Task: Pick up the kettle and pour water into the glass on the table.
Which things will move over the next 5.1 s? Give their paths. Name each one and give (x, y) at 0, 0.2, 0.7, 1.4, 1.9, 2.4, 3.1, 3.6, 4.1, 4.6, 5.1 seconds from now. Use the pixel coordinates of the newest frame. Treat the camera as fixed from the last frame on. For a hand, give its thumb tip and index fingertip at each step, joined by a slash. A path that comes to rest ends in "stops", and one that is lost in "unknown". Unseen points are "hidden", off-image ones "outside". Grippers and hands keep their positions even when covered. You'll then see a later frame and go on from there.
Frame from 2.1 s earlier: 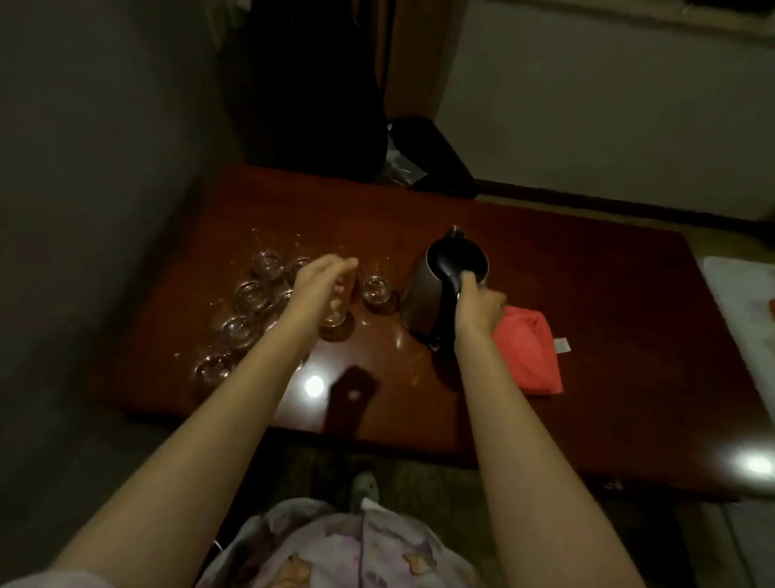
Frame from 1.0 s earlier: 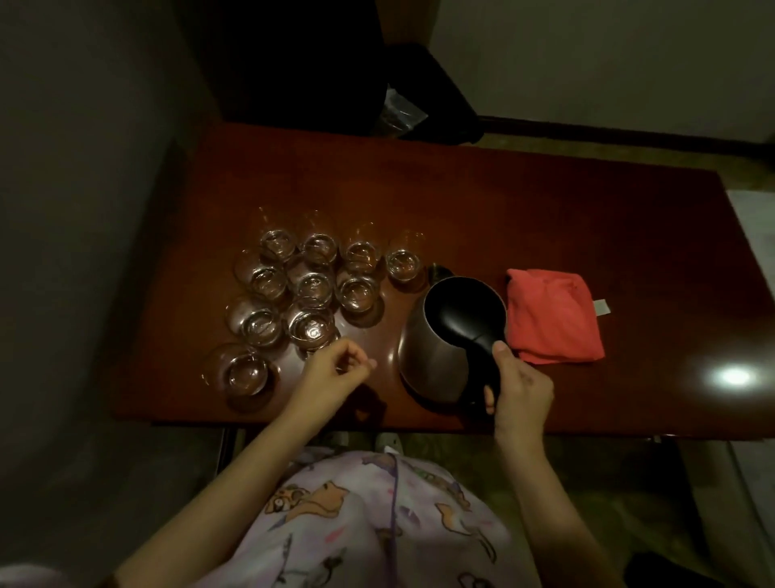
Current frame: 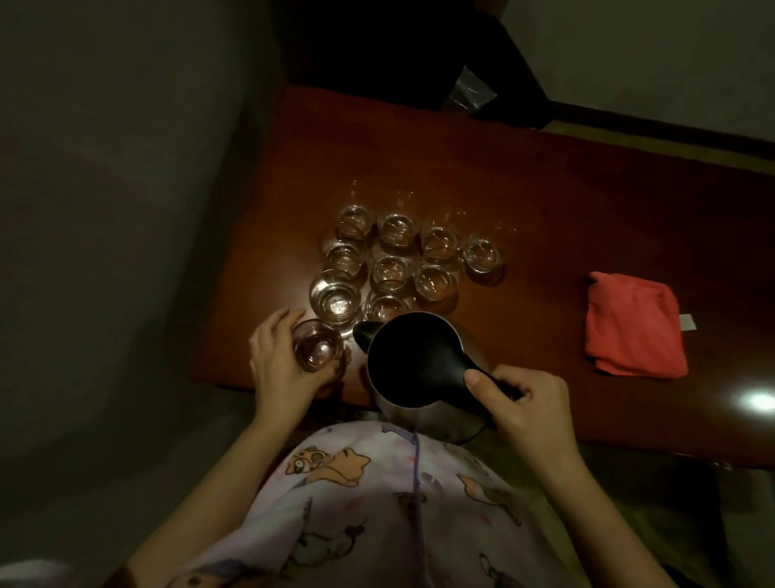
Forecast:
steel kettle with black lid and handle: (420, 370) (402, 366) (397, 371) (440, 391) (453, 396) stops
clear drinking glass: (314, 346) (316, 345) (320, 354) (351, 356) stops
left hand: (335, 364)/(302, 313) (342, 370)/(303, 312) (342, 383)/(317, 327) (377, 387)/(351, 328) (383, 391)/(358, 332) stops
right hand: (467, 373)/(497, 417) (444, 366)/(478, 408) (431, 375)/(475, 409) (476, 402)/(522, 436) (488, 409)/(536, 441) (487, 400)/(534, 432) (485, 399)/(535, 431) (486, 405)/(534, 434) (485, 409)/(531, 437) stops

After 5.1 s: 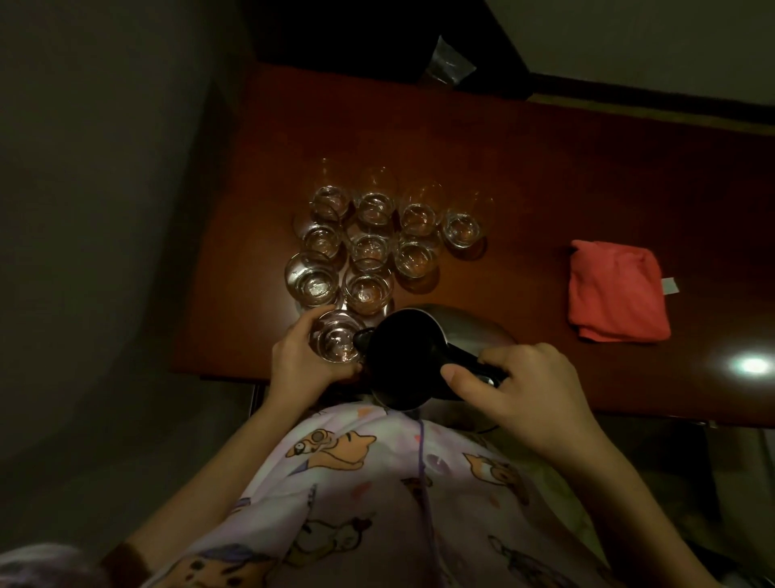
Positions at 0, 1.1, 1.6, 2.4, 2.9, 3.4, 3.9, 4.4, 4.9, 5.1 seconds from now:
steel kettle with black lid and handle: (424, 363) (429, 367) (428, 369) (431, 375) (429, 378) (427, 373) (426, 374) (420, 364) stops
clear drinking glass: (337, 337) (339, 340) (336, 341) (338, 346) (338, 349) (336, 347) (335, 348) (329, 346) (308, 339) (311, 337)
left hand: (361, 371)/(337, 311) (363, 371)/(340, 310) (362, 372)/(340, 312) (363, 376)/(338, 316) (364, 379)/(338, 320) (363, 376)/(335, 319) (362, 377)/(334, 319) (359, 372)/(326, 315) (335, 363)/(295, 314) (336, 362)/(295, 311)
right hand: (449, 376)/(502, 403) (452, 383)/(504, 409) (451, 386)/(499, 412) (452, 394)/(507, 420) (449, 393)/(502, 421) (444, 387)/(496, 416) (444, 389)/(498, 415) (458, 361)/(502, 398) (466, 359)/(499, 400) (468, 358)/(500, 399)

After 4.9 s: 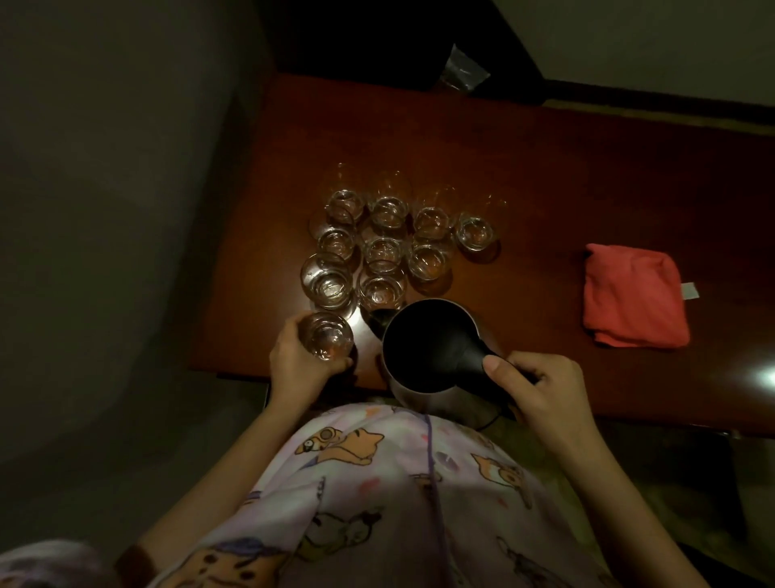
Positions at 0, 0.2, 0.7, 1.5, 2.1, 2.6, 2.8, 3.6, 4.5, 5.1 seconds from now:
steel kettle with black lid and handle: (438, 358) (440, 358) (445, 353) (468, 355) (488, 364) (497, 378) (500, 376) (503, 370) (507, 370) (510, 371)
clear drinking glass: (328, 282) (328, 282) (329, 282) (324, 277) (380, 331) (398, 337) (403, 336) stops
left hand: (351, 363)/(313, 315) (352, 361)/(313, 311) (352, 304)/(306, 271) (353, 294)/(308, 250) (403, 366)/(371, 298) (422, 371)/(395, 310) (423, 368)/(400, 308) (424, 370)/(402, 309) (425, 374)/(402, 314) (426, 374)/(401, 316)
right hand: (483, 358)/(516, 400) (485, 357)/(517, 399) (490, 354)/(515, 395) (520, 355)/(539, 401) (548, 361)/(562, 408) (554, 378)/(577, 422) (552, 376)/(577, 418) (545, 375)/(575, 410) (544, 377)/(590, 414) (545, 378)/(582, 415)

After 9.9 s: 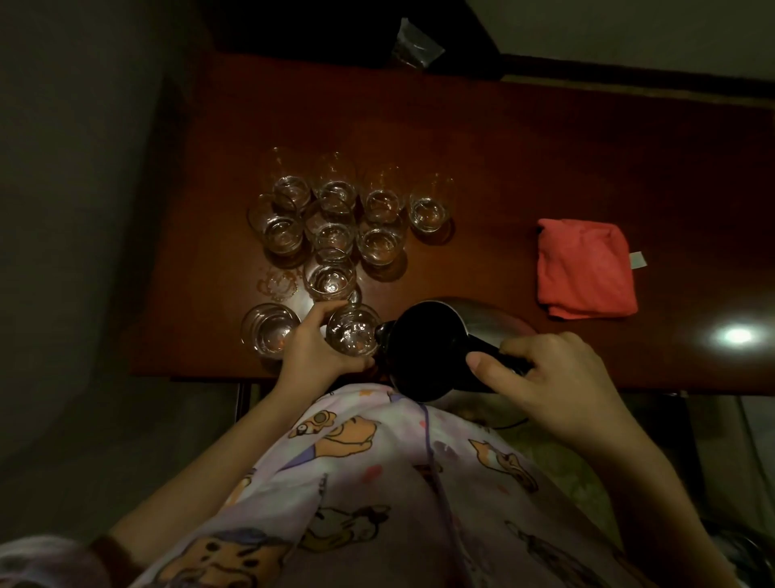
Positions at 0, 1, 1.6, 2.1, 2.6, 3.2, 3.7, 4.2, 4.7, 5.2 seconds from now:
steel kettle with black lid and handle: (449, 356) (451, 357) (451, 353) (452, 329) (446, 315) (413, 305) (415, 295) (401, 288) (391, 288) (399, 286)
clear drinking glass: (352, 330) (354, 331) (352, 325) (336, 302) (270, 249) (267, 268) (272, 268) stops
clear drinking glass: (281, 229) (281, 229) (281, 229) (281, 229) (281, 229) (281, 229) (281, 229) (281, 229) (281, 222) (270, 213)
left hand: (375, 364)/(349, 306) (377, 365)/(349, 306) (374, 360)/(347, 303) (363, 336)/(326, 275) (307, 281)/(249, 220) (293, 285)/(246, 243) (295, 285)/(254, 246) (297, 293)/(262, 245) (302, 247)/(262, 197) (296, 237)/(256, 188)
right hand: (465, 355)/(524, 396) (465, 355)/(524, 396) (497, 345)/(524, 388) (514, 326)/(519, 381) (506, 305)/(508, 364) (474, 295)/(482, 351) (467, 286)/(491, 344) (450, 282)/(479, 335) (437, 281)/(474, 332) (448, 279)/(478, 329)

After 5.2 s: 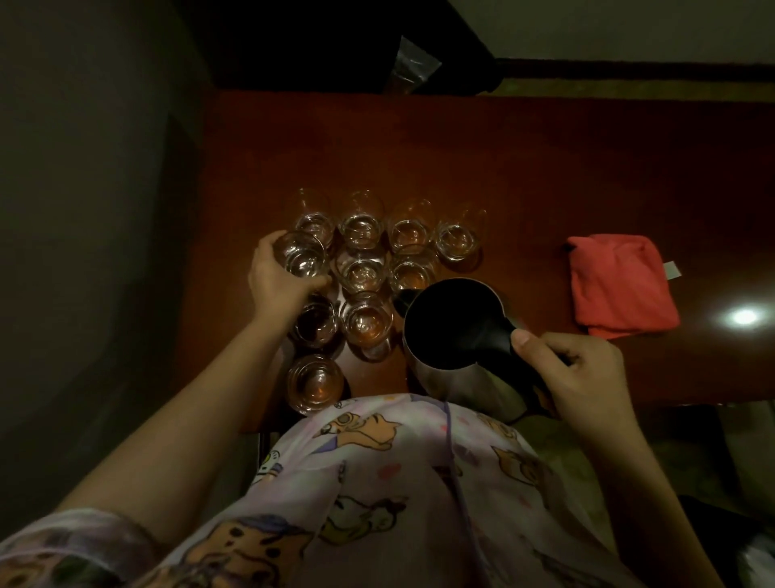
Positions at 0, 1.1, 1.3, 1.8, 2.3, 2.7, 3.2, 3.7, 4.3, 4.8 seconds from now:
steel kettle with black lid and handle: (460, 339) (520, 401) (528, 416) (530, 422) (537, 421) (540, 419) (544, 417) stops
clear drinking glass: (300, 256) (405, 378) (409, 383) (413, 381) (414, 379) (414, 377) stops
left hand: (329, 279)/(285, 232) (436, 414)/(398, 342) (439, 420)/(403, 351) (442, 416)/(407, 353) (443, 418)/(408, 355) (441, 415)/(408, 351) (442, 414)/(410, 348) stops
right hand: (517, 334)/(548, 380) (597, 408)/(604, 457) (602, 420)/(620, 468) (584, 422)/(618, 455) (590, 420)/(629, 451) (591, 422)/(628, 446) (590, 419)/(642, 450) stops

